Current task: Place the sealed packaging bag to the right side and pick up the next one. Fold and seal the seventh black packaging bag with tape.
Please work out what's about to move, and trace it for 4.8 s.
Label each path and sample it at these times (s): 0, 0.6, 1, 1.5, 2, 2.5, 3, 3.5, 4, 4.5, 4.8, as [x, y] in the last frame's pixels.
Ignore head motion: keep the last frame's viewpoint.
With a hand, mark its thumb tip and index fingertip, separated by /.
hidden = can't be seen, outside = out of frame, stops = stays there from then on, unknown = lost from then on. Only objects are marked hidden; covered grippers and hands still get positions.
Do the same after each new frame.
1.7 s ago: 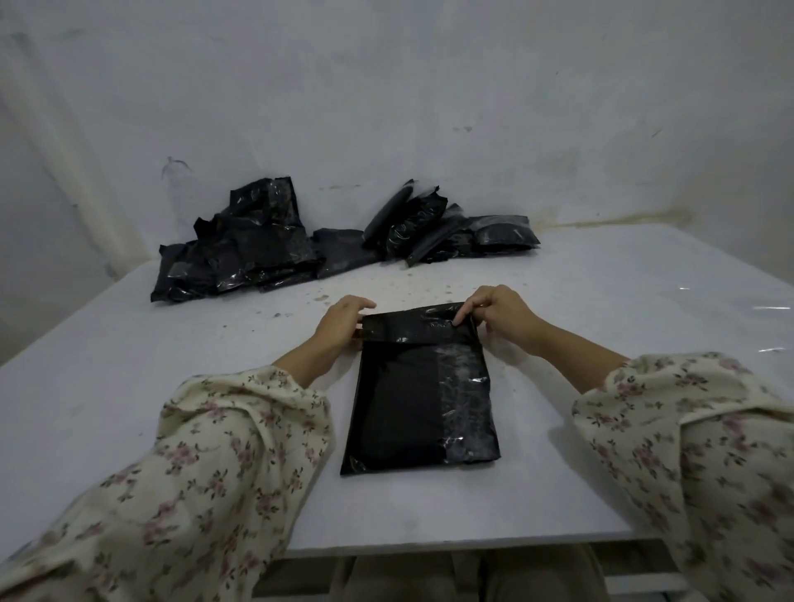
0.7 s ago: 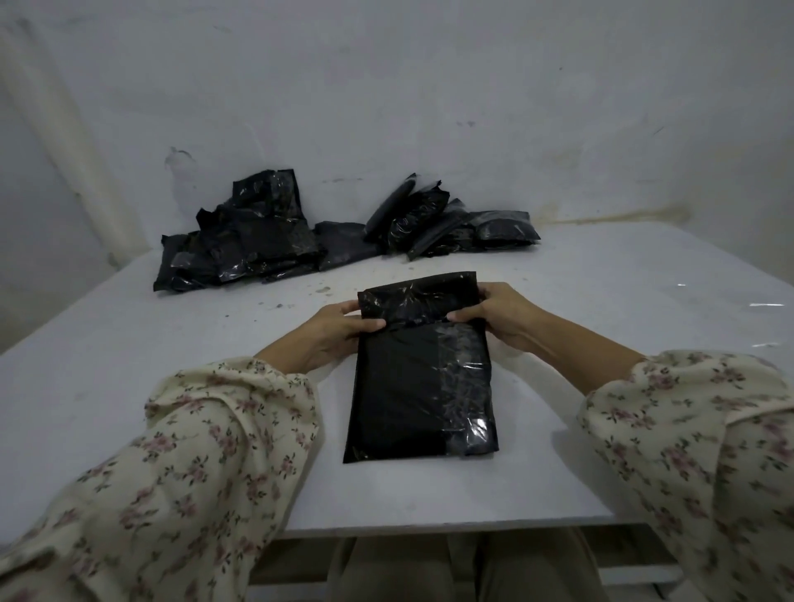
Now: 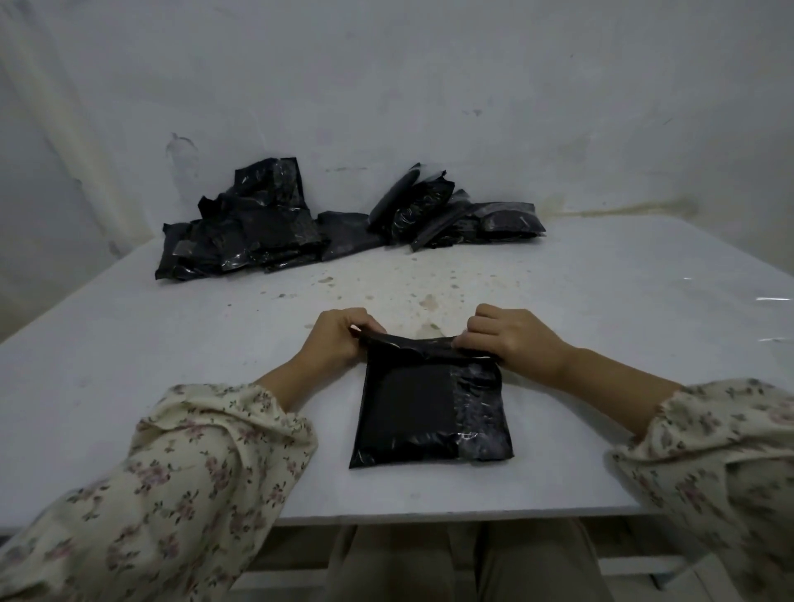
black plastic packaging bag: [431, 401] [417, 417] [426, 420] [434, 421] [442, 428] [476, 379] [473, 371] [472, 373] [548, 360] [647, 345] [662, 343]
left hand: [368, 359]/[384, 345] [388, 350]/[395, 347] [376, 366]/[403, 351] [390, 384]/[381, 394] [428, 433]/[428, 377] [463, 371]/[472, 339] [485, 363]/[476, 326] [483, 365]/[474, 327] [563, 351]/[554, 318] [685, 340]/[655, 307] [694, 340]/[667, 306]
right hand: [464, 339]/[457, 341] [470, 358]/[441, 332] [460, 368]/[454, 366] [461, 371]/[461, 382] [467, 392]/[441, 372] [507, 384]/[489, 337] [486, 373]/[481, 332] [488, 375]/[481, 334] [565, 355]/[558, 319] [713, 324]/[694, 307] [753, 352]/[705, 307]

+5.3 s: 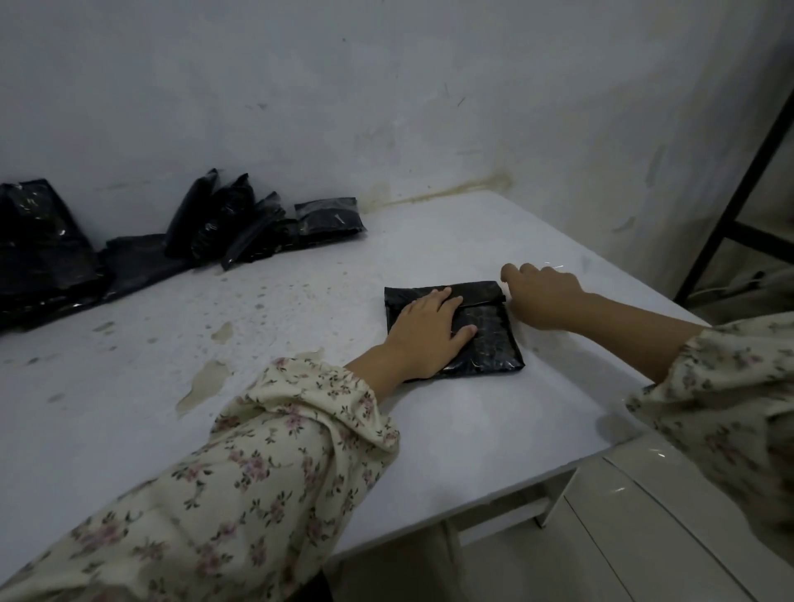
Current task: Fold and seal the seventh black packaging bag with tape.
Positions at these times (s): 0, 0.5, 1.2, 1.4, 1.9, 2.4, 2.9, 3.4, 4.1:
black plastic packaging bag: [452, 330] [458, 329] [473, 336] [480, 343] [485, 373] [490, 377] [497, 380] [503, 381] [504, 379]
strip of clear tape: hidden [531, 309] [545, 308] [545, 313] [555, 319] [566, 326] [579, 334] [577, 348] [564, 340]
left hand: [471, 322]/[457, 292] [478, 320]/[471, 292] [506, 326]/[508, 295] [518, 335]/[508, 294] [556, 366]/[534, 329] [584, 374]/[557, 330] [566, 330]/[566, 335] [565, 323]/[572, 333] [553, 314]/[559, 328]
right hand: [515, 293]/[509, 274] [535, 299]/[538, 291] [563, 308]/[550, 297] [564, 314]/[550, 304] [561, 329]/[574, 340] [579, 342]/[593, 349] [587, 327]/[562, 270] [598, 374]/[585, 353] [602, 357]/[603, 359]

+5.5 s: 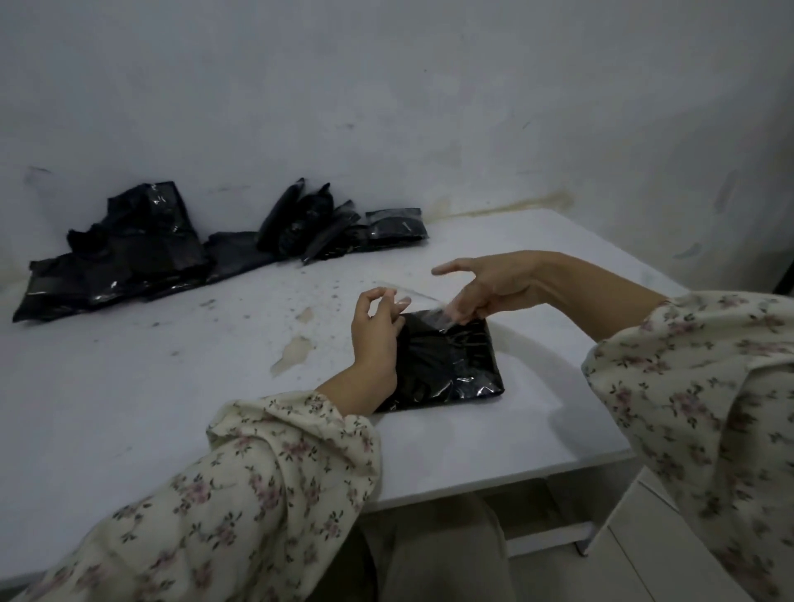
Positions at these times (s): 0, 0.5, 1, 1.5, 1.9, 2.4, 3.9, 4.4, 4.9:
black plastic packaging bag: [435, 360] [435, 360] [413, 377] [382, 394] [379, 397] [375, 399] [375, 398] [369, 397] [367, 399]
strip of clear tape: [423, 307] [436, 298] [414, 331] [380, 339] [375, 352] [372, 363] [369, 364] [355, 366] [352, 367]
left hand: [392, 293]/[394, 294] [403, 303]/[405, 299] [376, 317]/[383, 314] [330, 336]/[343, 338] [338, 358]/[346, 357] [334, 369]/[343, 368] [335, 371]/[343, 374] [323, 368]/[341, 370] [320, 388]/[335, 366]
right hand: [458, 318]/[430, 284] [470, 295]/[466, 296] [442, 338]/[439, 331] [414, 348]/[408, 323] [406, 344]/[411, 335] [406, 352]/[415, 342] [386, 347]/[370, 341] [375, 381]/[367, 351] [342, 348]/[350, 354]

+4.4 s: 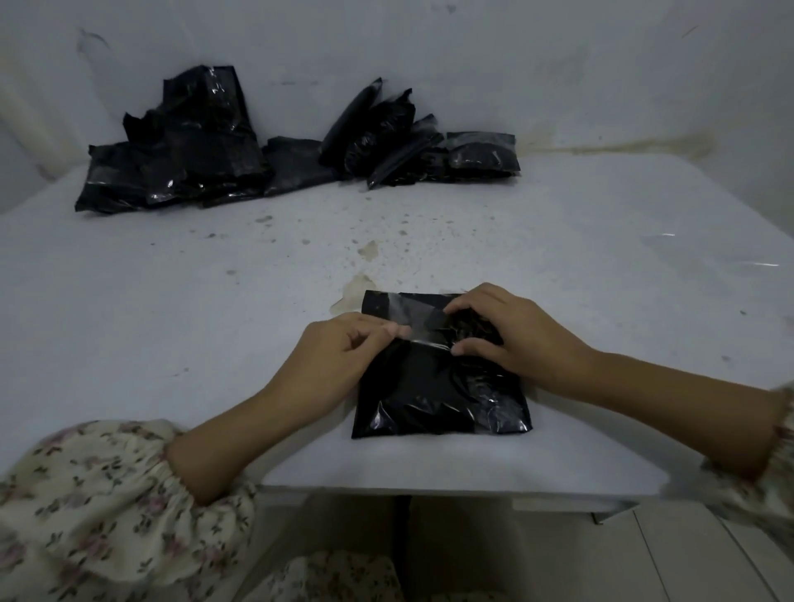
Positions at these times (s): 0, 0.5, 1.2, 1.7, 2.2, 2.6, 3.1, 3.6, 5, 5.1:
strip of clear tape: [429, 326] [425, 326] [421, 325] [416, 324] [415, 325] [413, 326] [410, 323] [411, 324] [405, 321] [404, 325]
left hand: [395, 326]/[415, 330] [387, 345]/[408, 324] [365, 341]/[395, 331] [381, 313]/[376, 307] [368, 325]/[344, 314] [368, 321]/[350, 314] [352, 305]/[350, 292] [373, 325]/[385, 321] [360, 307]/[368, 322] [367, 297]/[371, 322]
right hand: [448, 346]/[442, 309] [415, 302]/[421, 310] [410, 301]/[415, 313] [405, 303]/[412, 315] [397, 312]/[411, 316] [398, 308]/[411, 315] [402, 301]/[412, 316] [388, 308]/[412, 317] [396, 300]/[404, 315] [386, 306]/[402, 321]

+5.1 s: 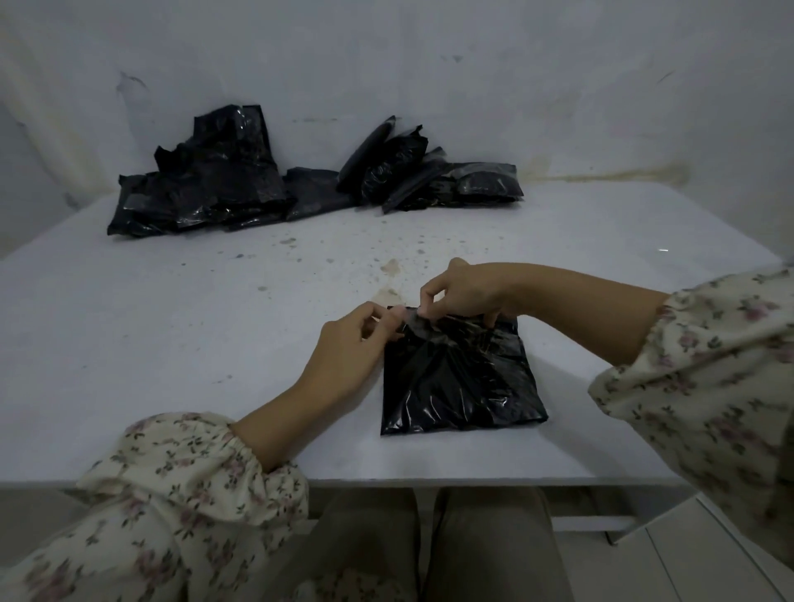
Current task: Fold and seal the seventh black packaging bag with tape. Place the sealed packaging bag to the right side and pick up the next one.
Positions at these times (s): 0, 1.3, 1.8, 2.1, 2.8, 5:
black plastic packaging bag: [460, 370] [453, 365] [455, 363] [455, 359] [436, 267] [483, 176]
left hand: [409, 301]/[407, 327] [392, 348]/[419, 320] [398, 354]/[414, 316] [405, 345]/[406, 331] [415, 196]/[443, 218] [286, 203]/[298, 205]
right hand: [418, 314]/[434, 327] [413, 319]/[435, 284] [452, 359]/[440, 318] [471, 351]/[488, 315] [425, 232]/[403, 207] [376, 197]/[398, 201]

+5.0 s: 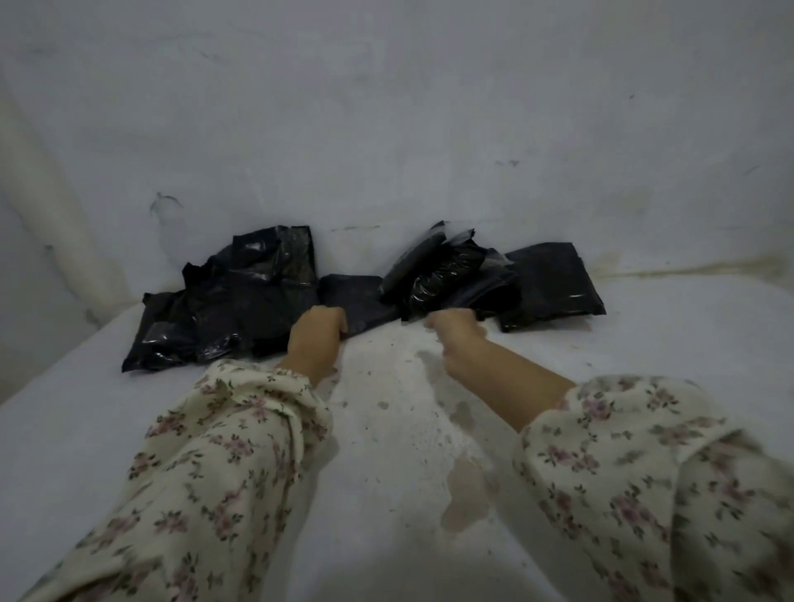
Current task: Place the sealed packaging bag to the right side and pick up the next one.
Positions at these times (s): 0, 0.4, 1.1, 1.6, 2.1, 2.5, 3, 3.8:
black plastic packaging bag: [275, 264] [325, 307] [406, 345] [452, 421] [473, 474] [465, 475] [465, 486] [468, 513]
left hand: [326, 326]/[339, 325] [299, 323]/[307, 316] [356, 363]/[336, 350] [418, 455]/[380, 429] [439, 445]/[448, 456] [425, 425]/[431, 413] [413, 419]/[424, 408] [426, 436]/[419, 402]
right hand: [432, 319]/[454, 318] [320, 338]/[319, 340] [414, 381]/[422, 380] [467, 514]/[466, 460] [498, 449]/[483, 453] [504, 419]/[491, 420] [508, 420]/[492, 397] [499, 449]/[500, 414]

